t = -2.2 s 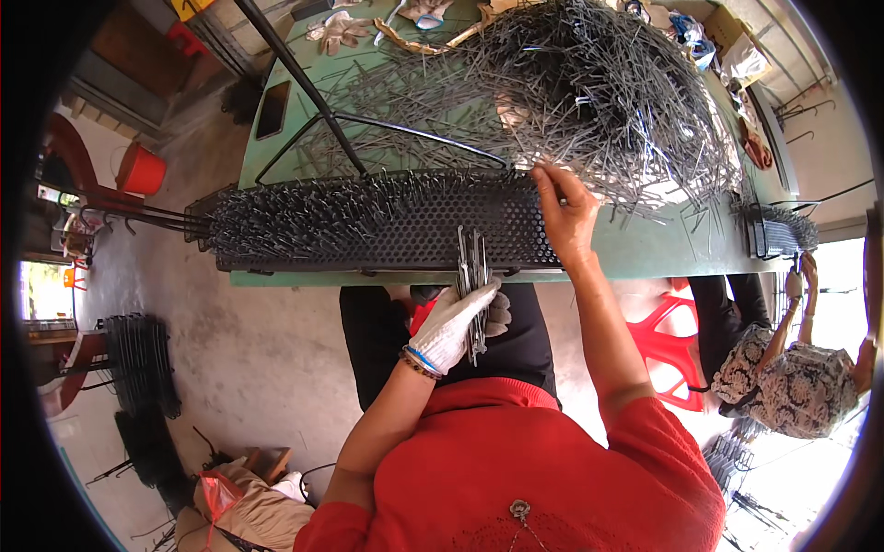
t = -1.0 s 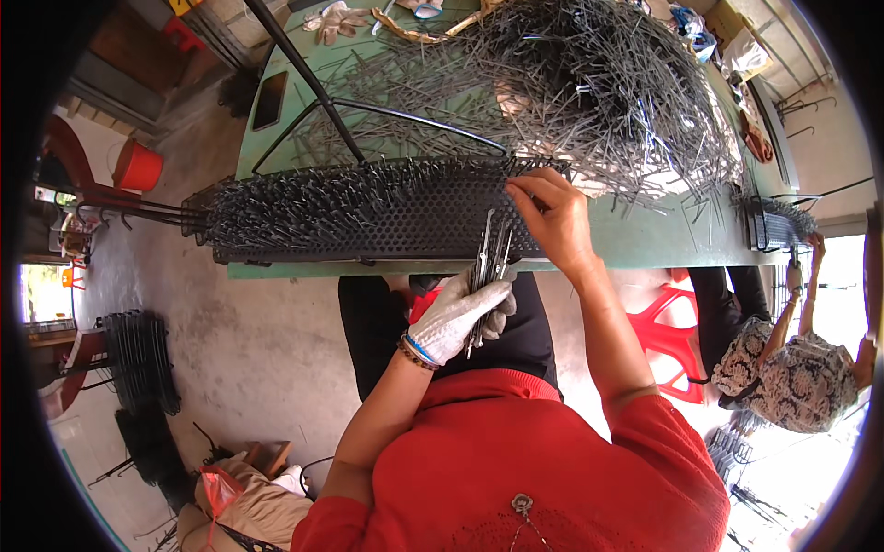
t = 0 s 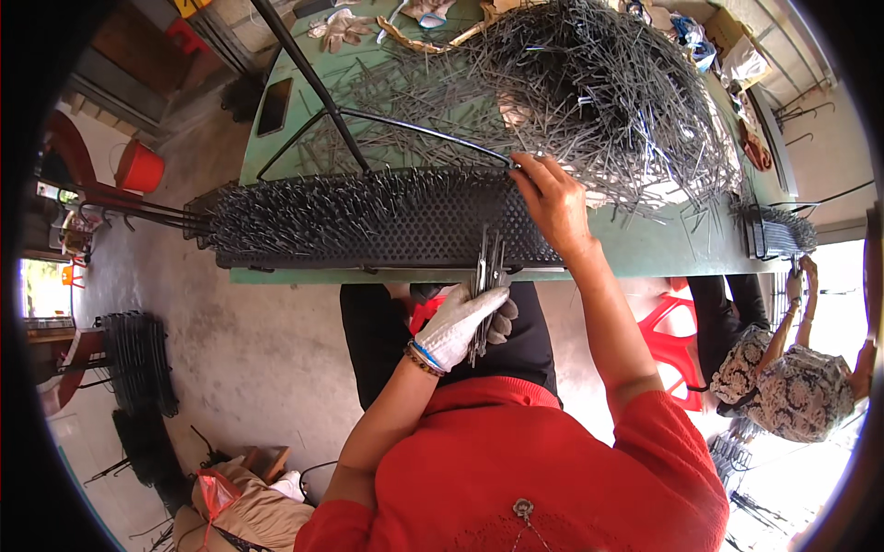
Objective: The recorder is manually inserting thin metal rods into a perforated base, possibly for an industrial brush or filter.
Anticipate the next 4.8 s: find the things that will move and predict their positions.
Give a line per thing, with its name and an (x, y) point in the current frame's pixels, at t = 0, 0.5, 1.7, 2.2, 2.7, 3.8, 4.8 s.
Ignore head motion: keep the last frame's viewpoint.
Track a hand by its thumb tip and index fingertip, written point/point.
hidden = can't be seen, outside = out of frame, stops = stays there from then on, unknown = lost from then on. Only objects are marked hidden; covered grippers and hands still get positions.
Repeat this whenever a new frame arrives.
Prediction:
right hand: (519, 174)/(518, 156) (515, 170)/(513, 151) (563, 166)/(559, 167) (529, 166)/(533, 156) (520, 197)/(523, 191) (508, 228)/(512, 229) (551, 152)/(555, 140)

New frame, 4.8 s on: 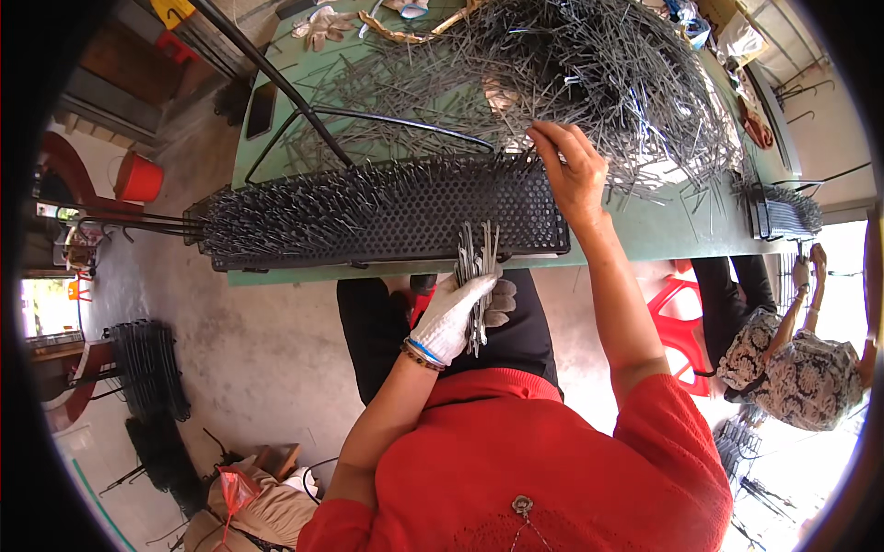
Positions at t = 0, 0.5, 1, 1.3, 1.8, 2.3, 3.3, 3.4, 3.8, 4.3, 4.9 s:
bundle of thin metal rods: (477, 284) (476, 284) (478, 282) (477, 283) (475, 284) (477, 285) (473, 284) (470, 282) (452, 287) (439, 287) (439, 289)
thin metal rod: hidden hidden hidden hidden hidden hidden hidden hidden (482, 248) (462, 244) hidden
left hand: (489, 276)/(498, 275) (492, 277)/(498, 282) (496, 276)/(500, 279) (496, 277)/(501, 279) (493, 277)/(499, 277) (493, 276)/(500, 275) (489, 276)/(497, 277) (487, 275)/(493, 277) (469, 276)/(480, 274) (449, 272)/(462, 271) (451, 274)/(462, 275)
right hand: (535, 136)/(538, 123) (520, 148)/(525, 136) (516, 157)/(517, 145) (512, 166)/(514, 152) (525, 168)/(517, 149) (522, 166)/(519, 151) (520, 170)/(524, 156) (510, 187)/(514, 173) (486, 216)/(487, 214) (468, 209)/(469, 207) (464, 143)/(467, 134)

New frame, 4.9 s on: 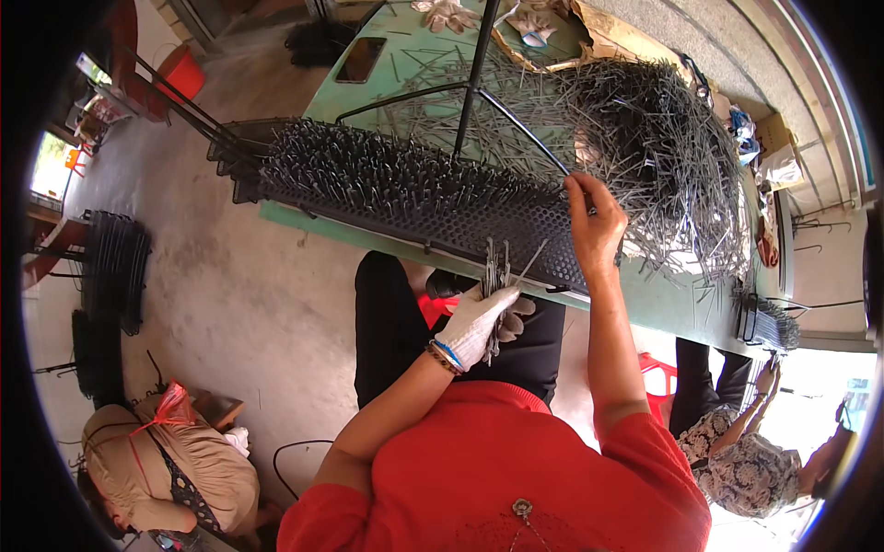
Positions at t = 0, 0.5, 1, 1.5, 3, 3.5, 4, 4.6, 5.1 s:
bundle of thin metal rods: (495, 297) (498, 297) (498, 293) (498, 295) (502, 293) (504, 291) (506, 296) (505, 294) (512, 292)
right hand: (571, 182)/(576, 175) (554, 187)/(559, 182) (550, 189)/(552, 181) (543, 194)/(544, 183) (556, 190)/(562, 182) (551, 212)/(556, 203) (585, 191)/(587, 184) (575, 191)/(579, 185) (554, 217)/(556, 210)

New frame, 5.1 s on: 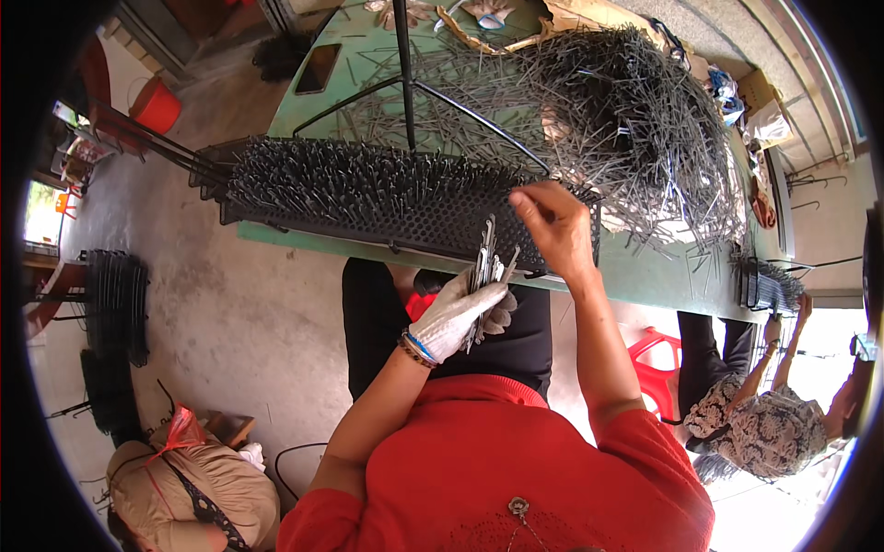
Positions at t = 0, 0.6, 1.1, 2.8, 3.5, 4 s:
right hand: (518, 200)/(521, 193) (564, 172)/(563, 170) (546, 178)/(553, 170) (546, 203)/(541, 206) (541, 179)/(546, 171) (542, 181)/(545, 174)

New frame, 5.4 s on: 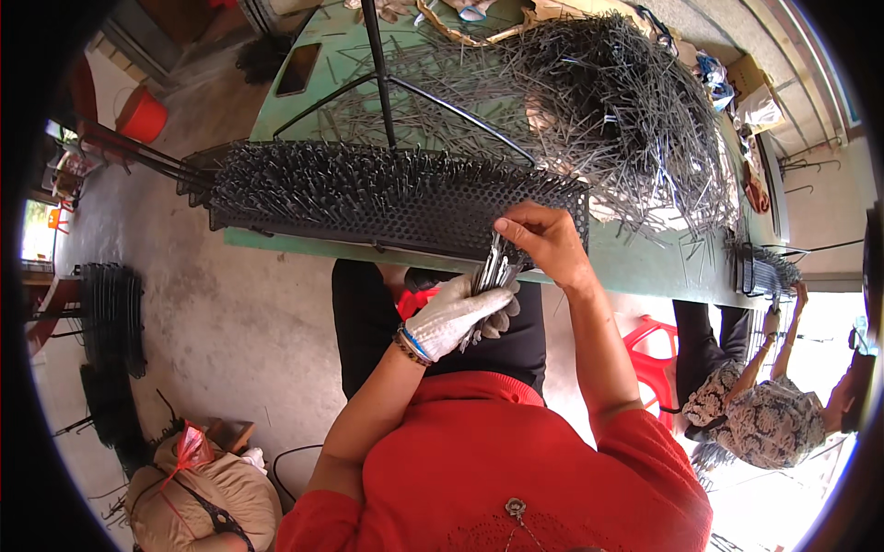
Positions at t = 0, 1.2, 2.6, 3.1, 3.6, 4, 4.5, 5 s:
bundle of thin metal rods: (488, 287) (457, 289) (455, 283) (456, 283) (454, 274) (460, 279) stops
left hand: (505, 291)/(513, 289) (470, 278)/(480, 282) (471, 276)/(477, 283) (470, 275)/(477, 278) (466, 261)/(477, 260) (469, 268)/(478, 278) (470, 271)/(481, 278) (480, 282)/(485, 284)
right hand: (501, 223)/(504, 224) (487, 163)/(490, 151) (513, 162)/(516, 160) (483, 174)/(488, 165) (488, 211)/(487, 214) (523, 160)/(529, 154) (498, 175)/(502, 168) (469, 214)/(473, 215)

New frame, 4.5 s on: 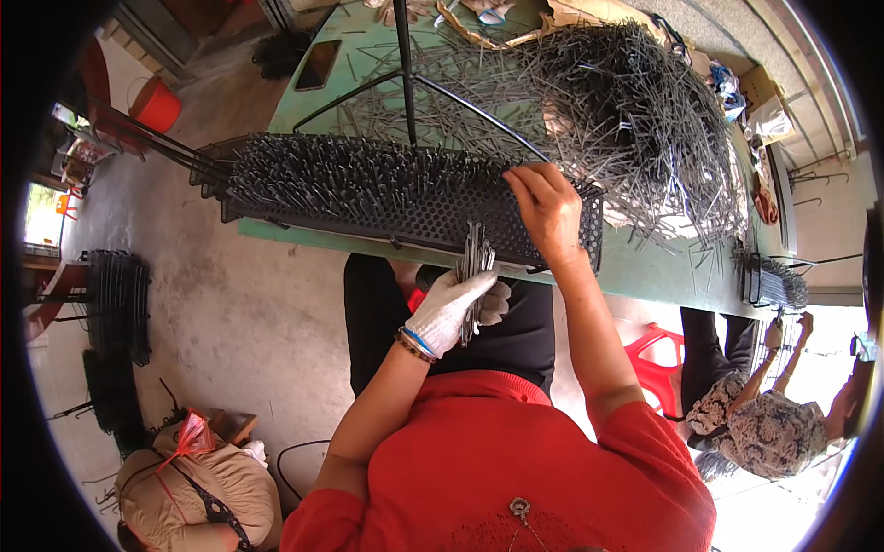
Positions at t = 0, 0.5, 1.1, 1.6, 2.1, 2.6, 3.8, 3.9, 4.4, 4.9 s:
thin metal rod: hidden hidden hidden hidden hidden hidden (488, 226) (496, 206) hidden hidden
right hand: (516, 176)/(520, 170) (487, 213)/(490, 215) (494, 160)/(497, 155) (483, 185)/(488, 175) (511, 172)/(513, 179) (507, 163)/(510, 157) (489, 196)/(496, 199) (498, 177)/(502, 182) (483, 161)/(487, 153) (470, 163)/(481, 161)

